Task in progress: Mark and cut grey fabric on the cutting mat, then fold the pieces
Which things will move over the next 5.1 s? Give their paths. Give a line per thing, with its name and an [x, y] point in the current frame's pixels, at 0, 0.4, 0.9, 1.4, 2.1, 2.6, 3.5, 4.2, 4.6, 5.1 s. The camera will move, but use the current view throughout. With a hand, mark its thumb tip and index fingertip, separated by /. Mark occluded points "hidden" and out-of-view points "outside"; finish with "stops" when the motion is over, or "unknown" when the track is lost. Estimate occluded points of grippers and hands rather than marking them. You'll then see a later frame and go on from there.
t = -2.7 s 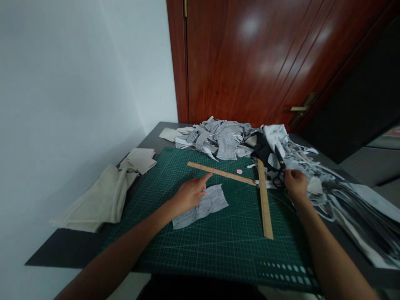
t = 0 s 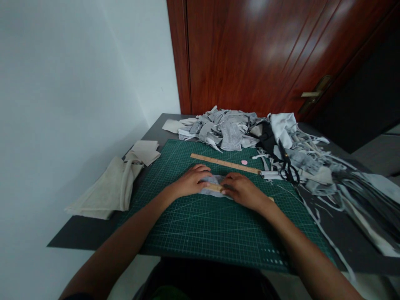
wooden ruler: [225, 163] [225, 163] [225, 163] [225, 163] [225, 163] [226, 162] [224, 179] [222, 183] [221, 181] [219, 182]
left hand: [208, 184]/[214, 180] [205, 193]/[211, 179] [202, 186]/[207, 181] [198, 192]/[201, 184] [197, 191]/[203, 169] [200, 167]/[201, 157] [198, 175]/[199, 176] [201, 180]/[201, 178] [201, 178]/[202, 179] [206, 177]/[207, 175]
right hand: [224, 191]/[219, 187] [226, 193]/[219, 189] [227, 196]/[220, 193] [228, 196]/[221, 193] [238, 182]/[236, 185] [249, 171]/[249, 170] [243, 180]/[244, 182] [242, 185]/[242, 186] [241, 183]/[240, 185] [245, 166]/[240, 159]

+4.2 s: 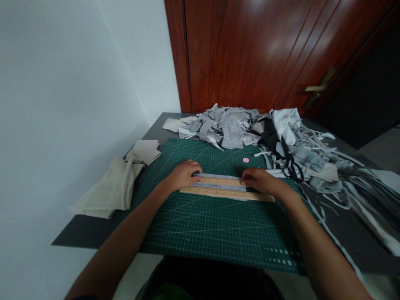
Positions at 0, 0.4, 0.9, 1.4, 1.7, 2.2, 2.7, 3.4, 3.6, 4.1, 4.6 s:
left hand: [201, 179]/[201, 177] [202, 177]/[202, 178] [207, 175]/[208, 173] [217, 185]/[223, 183] [208, 191]/[213, 188] [205, 190]/[212, 192] [205, 191]/[211, 194] [207, 195]/[209, 193] [207, 196]/[206, 195] [207, 195]/[205, 195] [205, 192]/[209, 196]
right hand: [244, 183]/[243, 184] [243, 182]/[242, 183] [246, 164]/[241, 157] unknown

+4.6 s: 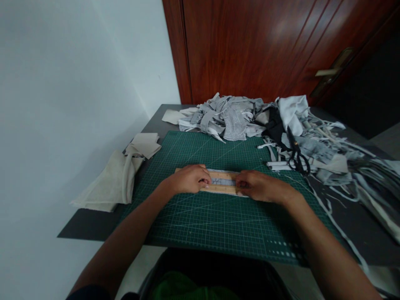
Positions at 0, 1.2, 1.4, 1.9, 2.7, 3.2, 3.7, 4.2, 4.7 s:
left hand: [207, 185]/[210, 189] [206, 186]/[206, 187] [206, 187]/[206, 188] [205, 188]/[207, 188] [204, 193]/[206, 185] [203, 191]/[207, 187] stops

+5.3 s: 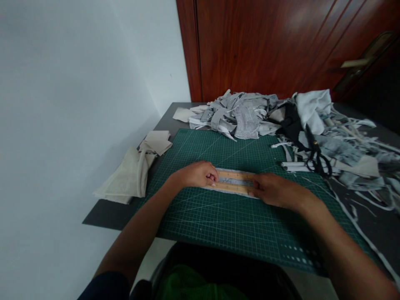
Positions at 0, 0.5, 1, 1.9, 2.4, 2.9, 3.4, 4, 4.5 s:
right hand: [252, 192]/[257, 194] [253, 192]/[258, 194] [254, 177]/[256, 179] [246, 177]/[246, 175] [246, 189]/[249, 192] [247, 191]/[249, 193] [248, 192]/[250, 193] [254, 188]/[251, 192] [262, 189]/[255, 191]

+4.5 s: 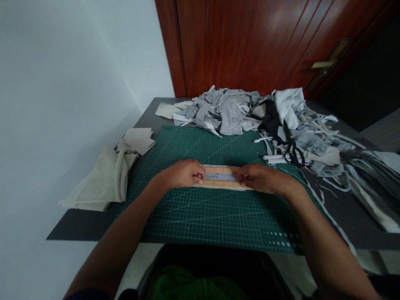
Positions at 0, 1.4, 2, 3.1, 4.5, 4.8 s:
right hand: [246, 183]/[240, 185] [243, 186]/[241, 188] [243, 189]/[241, 188] [243, 189]/[241, 188] [233, 180]/[228, 183] [224, 184]/[219, 191]

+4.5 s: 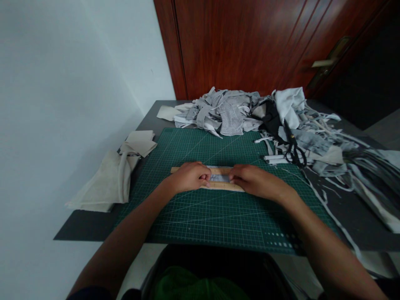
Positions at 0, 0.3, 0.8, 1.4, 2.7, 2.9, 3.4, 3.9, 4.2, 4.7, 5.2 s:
left hand: [207, 184]/[205, 184] [208, 183]/[207, 184] [212, 185]/[212, 191] [215, 185]/[214, 186] stops
right hand: [234, 181]/[229, 184] [225, 185]/[220, 192] [225, 185]/[217, 191] [227, 175]/[223, 177] [247, 196]/[241, 194] [247, 196]/[242, 194] [241, 196]/[235, 194] [239, 195]/[231, 194] [251, 199]/[239, 196] [251, 197]/[243, 195] [241, 196]/[238, 196]

